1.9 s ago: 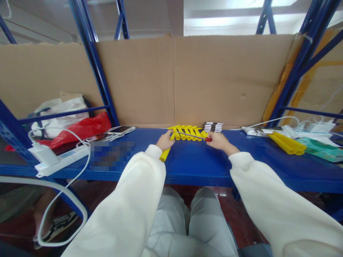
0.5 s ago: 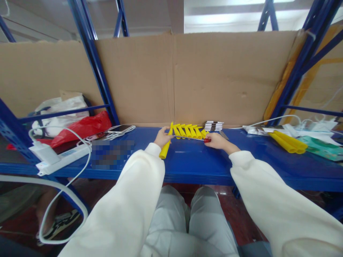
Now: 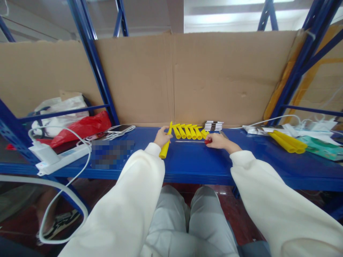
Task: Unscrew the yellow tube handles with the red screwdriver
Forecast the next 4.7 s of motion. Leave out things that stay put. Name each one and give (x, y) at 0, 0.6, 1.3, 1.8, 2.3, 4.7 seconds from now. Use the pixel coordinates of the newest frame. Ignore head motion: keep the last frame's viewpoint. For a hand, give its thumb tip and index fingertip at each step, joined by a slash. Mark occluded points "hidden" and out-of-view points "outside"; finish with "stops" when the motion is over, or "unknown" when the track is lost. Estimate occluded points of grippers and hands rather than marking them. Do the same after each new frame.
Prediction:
yellow scraper with tube handle: (167, 144) (168, 143) (204, 138) (216, 136) (210, 138) (180, 139)
left hand: (172, 136)/(171, 128) (173, 136)/(172, 127) (211, 131)/(211, 122) (220, 131)/(218, 124) (215, 132)/(214, 127) (185, 129)/(183, 121)
right hand: (208, 145)/(205, 143) (206, 140)/(203, 139) (217, 135)/(213, 135) (221, 134)/(219, 133) (220, 137)/(218, 137) unknown

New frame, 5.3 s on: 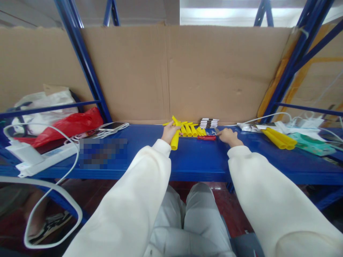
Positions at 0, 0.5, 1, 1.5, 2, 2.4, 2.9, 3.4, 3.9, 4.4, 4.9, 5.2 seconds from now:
yellow scraper with tube handle: (175, 137) (176, 137) (179, 138) (184, 141) (184, 140) (185, 142) (187, 144) (187, 144) (188, 143) (188, 144) (186, 144) (183, 143)
left hand: (182, 127)/(180, 119) (182, 127)/(180, 120) (187, 131)/(187, 122) (195, 135)/(195, 125) (195, 134)/(195, 126) (198, 136)/(197, 122) (201, 137)/(201, 122) (200, 137)/(201, 122) (199, 138)/(202, 123) (198, 138)/(201, 124) (197, 138)/(199, 125) (194, 135)/(193, 121)
right hand: (219, 135)/(215, 135) (218, 136)/(214, 137) (216, 134)/(207, 132) (197, 131)/(198, 133) (197, 132)/(202, 131) (197, 132)/(202, 130) (199, 131)/(203, 127) (199, 132)/(202, 126) (201, 133)/(202, 126) (200, 132)/(202, 126) (199, 133)/(201, 128) (199, 138)/(202, 137)

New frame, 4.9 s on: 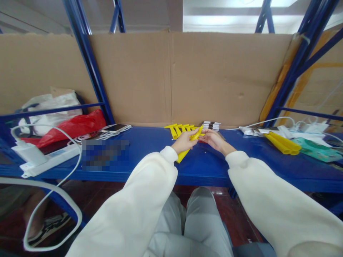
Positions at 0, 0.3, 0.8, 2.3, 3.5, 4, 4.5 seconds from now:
yellow scraper with tube handle: (188, 147) (185, 146) (182, 144) (182, 145) (187, 140) (189, 140) (190, 141)
left hand: (198, 141)/(201, 128) (196, 138)/(195, 124) (194, 138)/(191, 124) (189, 142)/(196, 132) (185, 143)/(196, 138) (186, 144)/(197, 140) (187, 145)/(198, 141)
right hand: (201, 136)/(203, 131) (201, 141)/(204, 141) (203, 155)/(205, 151) (208, 135)/(207, 135) unknown

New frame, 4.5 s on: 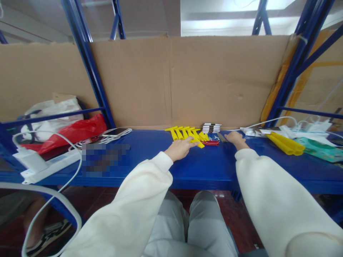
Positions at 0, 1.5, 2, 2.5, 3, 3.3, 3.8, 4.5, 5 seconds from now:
yellow scraper with tube handle: (190, 143) (190, 144) (189, 143) (189, 144) (189, 142) (189, 141) (190, 137) (176, 124) (169, 129)
small yellow clamp plate: hidden (196, 140) (205, 134) (211, 126) (204, 134) hidden hidden hidden hidden
left hand: (187, 147)/(199, 143) (187, 149)/(196, 145) (187, 148)/(193, 142) (187, 148)/(193, 141) (186, 147)/(190, 133) (186, 145)/(189, 131) (186, 144)/(188, 130) (175, 132)/(173, 123) (169, 132)/(166, 133)
right hand: (222, 134)/(226, 135) (194, 142)/(193, 138) (206, 131)/(204, 130) (209, 127)/(211, 131) (204, 134)/(206, 135) (199, 129)/(201, 132) (202, 127)/(202, 123) (212, 123)/(212, 122) (208, 127)/(208, 126)

